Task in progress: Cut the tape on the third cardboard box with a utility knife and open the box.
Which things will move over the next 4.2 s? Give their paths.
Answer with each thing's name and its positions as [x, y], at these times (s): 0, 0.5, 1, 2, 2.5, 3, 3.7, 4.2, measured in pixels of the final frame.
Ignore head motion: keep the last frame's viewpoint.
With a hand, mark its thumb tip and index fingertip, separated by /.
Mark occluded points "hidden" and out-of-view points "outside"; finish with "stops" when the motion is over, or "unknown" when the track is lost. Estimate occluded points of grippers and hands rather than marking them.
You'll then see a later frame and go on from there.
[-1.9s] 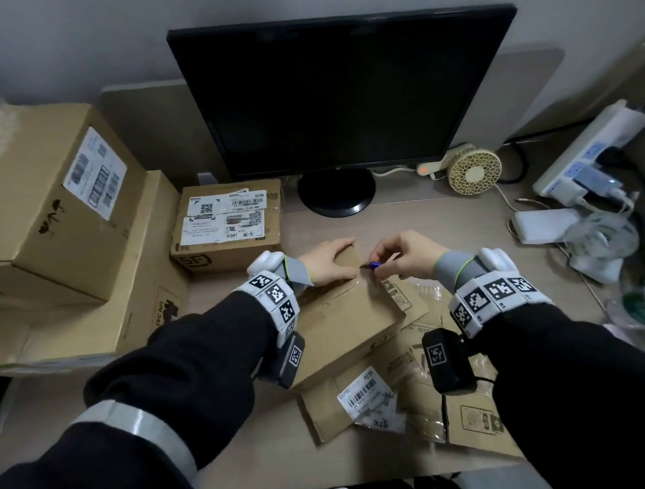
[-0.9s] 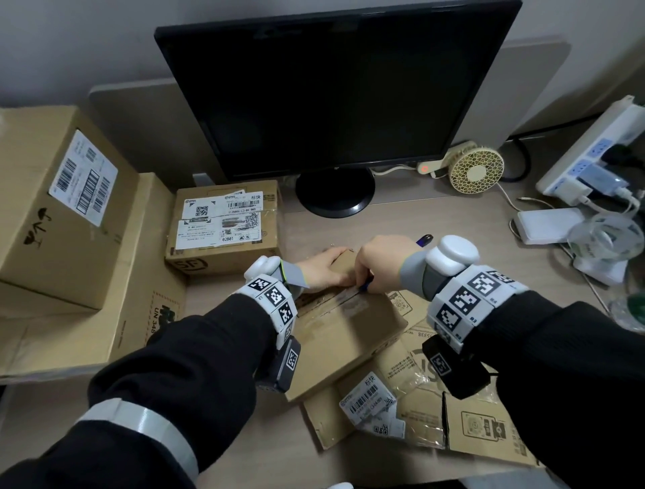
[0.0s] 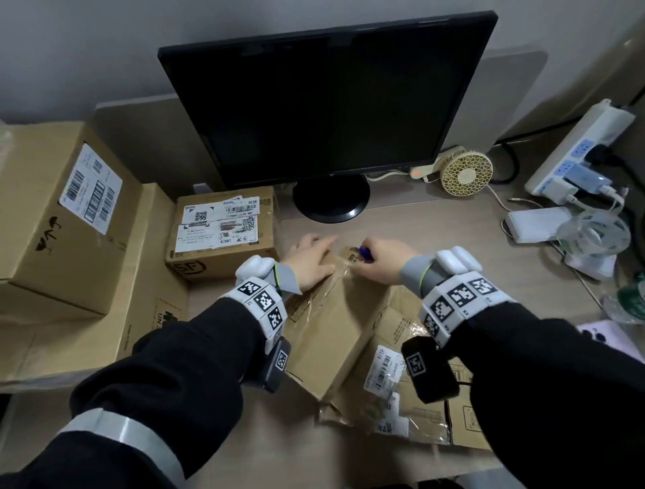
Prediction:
blue utility knife: [365, 253] [371, 267] [373, 269] [394, 214] [393, 259] [380, 251] [387, 263] [406, 281]
brown SF cardboard box: [338, 323] [334, 335] [336, 331] [365, 259] [367, 263] [366, 262] [367, 263] [371, 263]
left hand: [331, 266]/[333, 237] [349, 292]/[342, 271] [333, 285]/[338, 264] [361, 228]/[318, 205] [360, 228]/[335, 204] stops
right hand: [356, 266]/[366, 262] [346, 283]/[364, 280] [344, 277]/[362, 279] [394, 218]/[395, 223] [396, 260]/[394, 258] [382, 255]/[379, 253] [395, 263]/[390, 262] [408, 281]/[413, 288]

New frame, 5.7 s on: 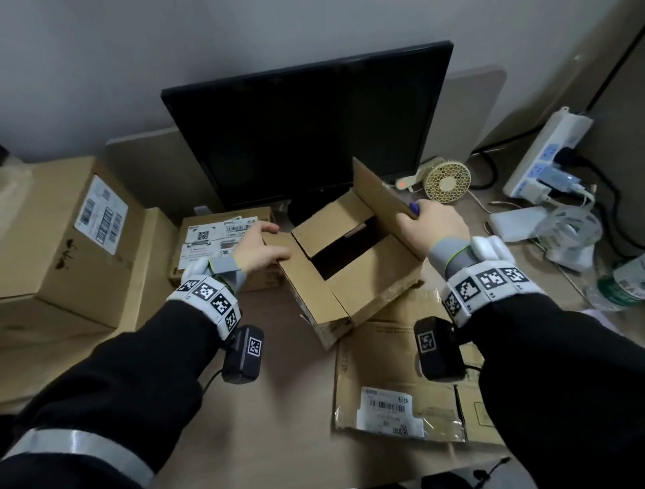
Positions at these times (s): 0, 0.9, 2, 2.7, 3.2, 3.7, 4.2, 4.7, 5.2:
blue utility knife: [414, 209] [461, 207] [445, 170] [507, 298] [474, 291] [469, 294] [464, 296] [470, 300] [475, 303]
brown SF cardboard box: [348, 260] [369, 214] [386, 225] [408, 279] [398, 275] [391, 278] [390, 288] [417, 343] [393, 309]
flattened cardboard with barcode label: [408, 371] [408, 371] [408, 371] [408, 371] [408, 371] [408, 371] [408, 371] [408, 371] [395, 391]
left hand: [288, 254]/[278, 232] [322, 154]/[320, 163] [350, 263]/[361, 241] [343, 343]/[350, 336] [397, 344]/[386, 343] [352, 263]/[335, 242] [339, 271]/[309, 271] [356, 366]/[338, 362] [333, 324]/[324, 317]
right hand: [401, 216]/[410, 221] [432, 213]/[453, 228] [419, 180]/[432, 191] [501, 338]/[507, 313] [442, 285]/[461, 298] [413, 297]/[468, 297] [425, 307]/[469, 284] [487, 328]/[503, 350] [448, 299]/[466, 320]

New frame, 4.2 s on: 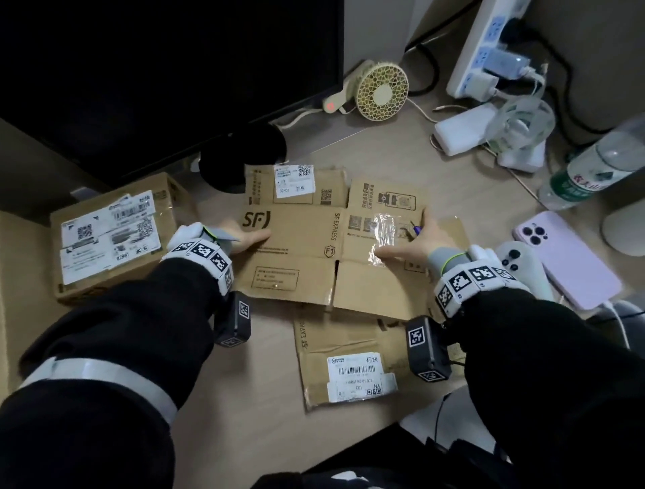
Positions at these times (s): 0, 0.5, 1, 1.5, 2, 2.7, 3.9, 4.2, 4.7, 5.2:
blue utility knife: [416, 230] [422, 233] [428, 236] [401, 169] [398, 221] [378, 192] [229, 236] [270, 272] [260, 280] [257, 275]
brown SF cardboard box: [335, 240] [372, 297] [340, 265] [316, 181] [323, 219] [307, 183] stops
flattened cardboard with barcode label: [363, 353] [363, 353] [349, 374] [317, 256] [317, 286] [338, 232] [358, 240] stops
small cardboard box with white labels: [121, 239] [121, 239] [121, 239] [121, 239] [121, 239] [121, 239] [167, 292] [167, 295] [171, 299] [172, 298]
left hand: [275, 232]/[243, 238] [312, 335]/[294, 333] [278, 296]/[269, 288] [256, 219]/[236, 205] [301, 265]/[287, 201] [342, 253]/[335, 199] [198, 280]/[140, 263] [199, 251]/[156, 229] [184, 246]/[161, 235] [186, 246]/[163, 237]
right hand: [376, 253]/[420, 214] [443, 260]/[461, 279] [399, 238]/[421, 256] [377, 170]/[392, 194] [370, 219]/[398, 235] [369, 200]/[393, 184] [224, 242]/[229, 241] [227, 246]/[234, 253] [220, 257]/[219, 261] [214, 247]/[211, 253]

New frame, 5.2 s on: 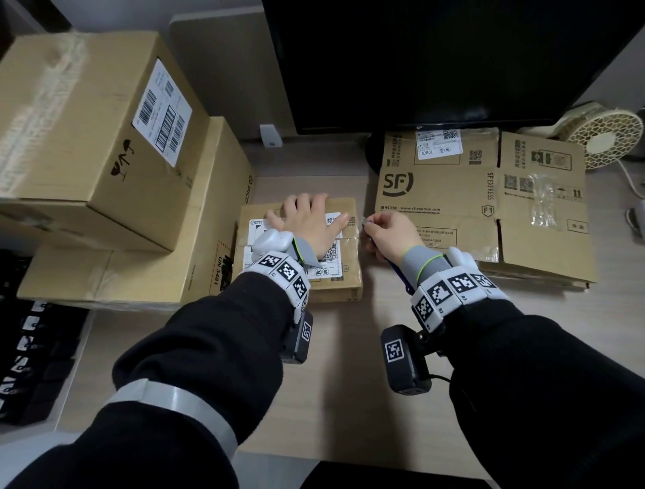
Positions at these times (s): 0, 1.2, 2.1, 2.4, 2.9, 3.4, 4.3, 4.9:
blue utility knife: [393, 266] [367, 255] [398, 219] [388, 276] [390, 223] [387, 270] [365, 259] [368, 258]
small cardboard box with white labels: [302, 249] [301, 248] [308, 269] [297, 286] [317, 289] [307, 282] stops
left hand: [344, 211]/[323, 194] [345, 211]/[322, 196] [361, 257]/[362, 223] [294, 234]/[256, 225] [341, 233]/[290, 207] [354, 288]/[339, 210] [355, 289]/[341, 230] [355, 288]/[340, 229]
right hand: [366, 223]/[363, 227] [370, 257]/[360, 258] [388, 221]/[388, 224] [368, 258]/[365, 260] [389, 227]/[387, 227] [365, 247]/[369, 250] [344, 234]/[343, 235] [348, 237]/[346, 236]

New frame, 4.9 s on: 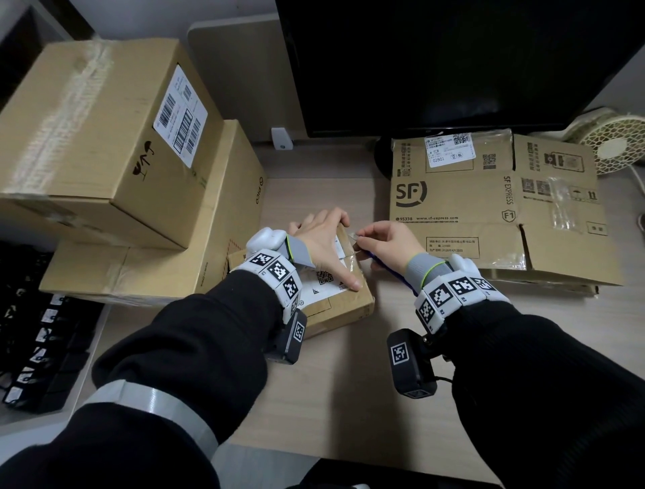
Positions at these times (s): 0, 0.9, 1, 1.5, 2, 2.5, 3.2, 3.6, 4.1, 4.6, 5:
blue utility knife: [375, 259] [374, 259] [374, 259] [361, 250] [363, 257] [368, 275] [390, 246] [365, 242] [321, 249] [314, 249] [332, 262]
small cardboard box with white labels: [312, 282] [314, 282] [313, 282] [313, 281] [316, 282] [318, 282] [321, 302] [343, 295] [341, 292] [334, 292] [341, 291]
left hand: [362, 287]/[348, 230] [360, 278]/[347, 232] [361, 277]/[348, 232] [360, 278]/[347, 232] [360, 277]/[348, 232] [362, 277]/[348, 231] [346, 248]/[323, 225] [313, 243]/[286, 265] [317, 262]/[308, 257] [306, 260]/[307, 252] [311, 258]/[308, 253]
right hand: [355, 238]/[354, 237] [353, 241]/[353, 239] [355, 242]/[353, 240] [360, 249]/[355, 246] [365, 259]/[359, 255] [365, 277]/[365, 277] [391, 248]/[393, 256] [367, 248]/[357, 241] [329, 252]/[327, 258] [313, 253]/[311, 252] [340, 261]/[333, 267]

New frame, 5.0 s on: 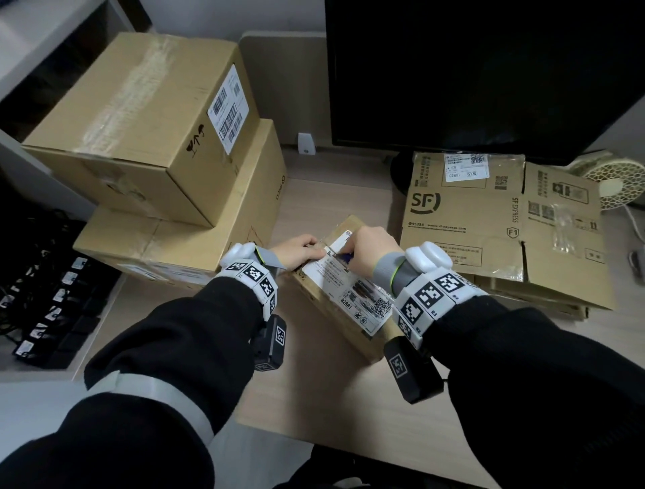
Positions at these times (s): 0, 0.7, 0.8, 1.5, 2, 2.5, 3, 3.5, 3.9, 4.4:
blue utility knife: [345, 257] [380, 289] [383, 292] [393, 263] hidden hidden hidden hidden [458, 234] [385, 191]
small cardboard box with white labels: [348, 287] [352, 279] [354, 279] [360, 283] [355, 279] [347, 268] [356, 266] [357, 264] [365, 267] [356, 248]
left hand: [324, 253]/[320, 249] [332, 235]/[322, 238] [333, 233]/[322, 237] [350, 260]/[326, 221] [353, 256]/[330, 226] [299, 229]/[271, 199] [300, 226]/[268, 207] [331, 256]/[334, 237] [334, 303]/[318, 268] [312, 253]/[319, 259]
right hand: [352, 257]/[345, 262] [390, 285]/[379, 288] [392, 290]/[385, 293] [376, 288]/[391, 262] [363, 291]/[387, 258] [344, 281]/[386, 247] [433, 256]/[434, 257] [426, 247]/[425, 263] [432, 248]/[461, 245] [383, 225]/[390, 190]

